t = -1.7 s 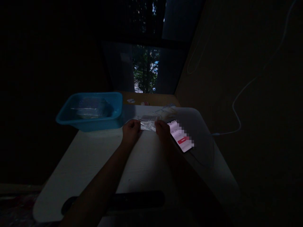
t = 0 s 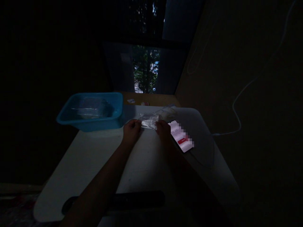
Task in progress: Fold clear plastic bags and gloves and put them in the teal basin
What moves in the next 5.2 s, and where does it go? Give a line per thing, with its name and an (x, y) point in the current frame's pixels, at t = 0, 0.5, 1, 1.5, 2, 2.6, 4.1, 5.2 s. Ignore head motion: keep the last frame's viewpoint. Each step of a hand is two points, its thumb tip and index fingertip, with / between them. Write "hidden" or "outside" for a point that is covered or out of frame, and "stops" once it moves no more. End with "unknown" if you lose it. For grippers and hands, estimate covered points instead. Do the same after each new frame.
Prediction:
clear plastic bag: (149, 122) (148, 121) (148, 121) (149, 120) (149, 119) (149, 118) (149, 120) (148, 134)
left hand: (141, 121)/(140, 127) (140, 120)/(139, 125) (140, 121)/(140, 124) (140, 120)/(140, 124) (141, 120)/(140, 123) (142, 121)/(140, 122) (142, 125)/(140, 123) (149, 126)/(148, 127)
right hand: (156, 122)/(156, 126) (155, 122)/(155, 127) (156, 122)/(156, 126) (156, 121)/(156, 127) (155, 122)/(155, 125) (156, 121)/(155, 126) (156, 122)/(157, 126) (151, 127)/(152, 129)

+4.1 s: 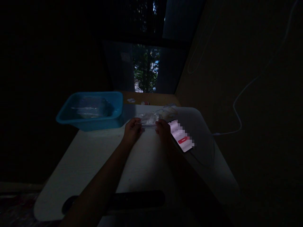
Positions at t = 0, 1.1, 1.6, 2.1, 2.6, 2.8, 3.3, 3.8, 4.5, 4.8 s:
clear plastic bag: (149, 120) (148, 133) (146, 135) (146, 134) (147, 131) (147, 131) (147, 131) stops
left hand: (142, 124)/(140, 122) (149, 125)/(148, 127) (146, 124)/(145, 126) (144, 123)/(144, 125) (142, 123)/(142, 124) (142, 122)/(142, 124) (142, 121)/(142, 123) (143, 121)/(143, 123) (144, 122)/(141, 126) (143, 122)/(141, 125)
right hand: (156, 122)/(157, 126) (151, 126)/(152, 128) (150, 127)/(151, 129) (153, 126)/(152, 128) (155, 124)/(154, 127) stops

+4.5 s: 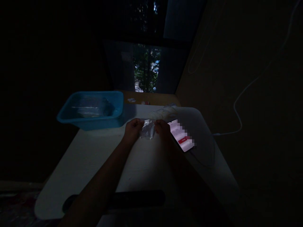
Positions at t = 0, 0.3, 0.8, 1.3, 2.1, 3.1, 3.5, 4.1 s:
clear plastic bag: (148, 129) (148, 129) (148, 128) (148, 127) (148, 126) (150, 123) stops

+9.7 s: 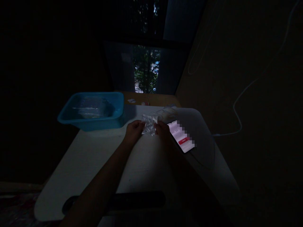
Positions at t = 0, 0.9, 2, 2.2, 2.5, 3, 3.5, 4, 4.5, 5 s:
clear plastic bag: (150, 125) (150, 125) (150, 128) (150, 128) (150, 128) (150, 129) (150, 130) (149, 131) stops

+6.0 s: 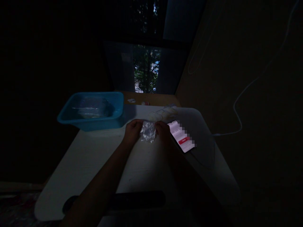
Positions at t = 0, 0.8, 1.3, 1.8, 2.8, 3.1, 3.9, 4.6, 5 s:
clear plastic bag: (148, 131) (149, 131) (148, 131) (148, 128) (149, 128) (148, 127) (149, 126) stops

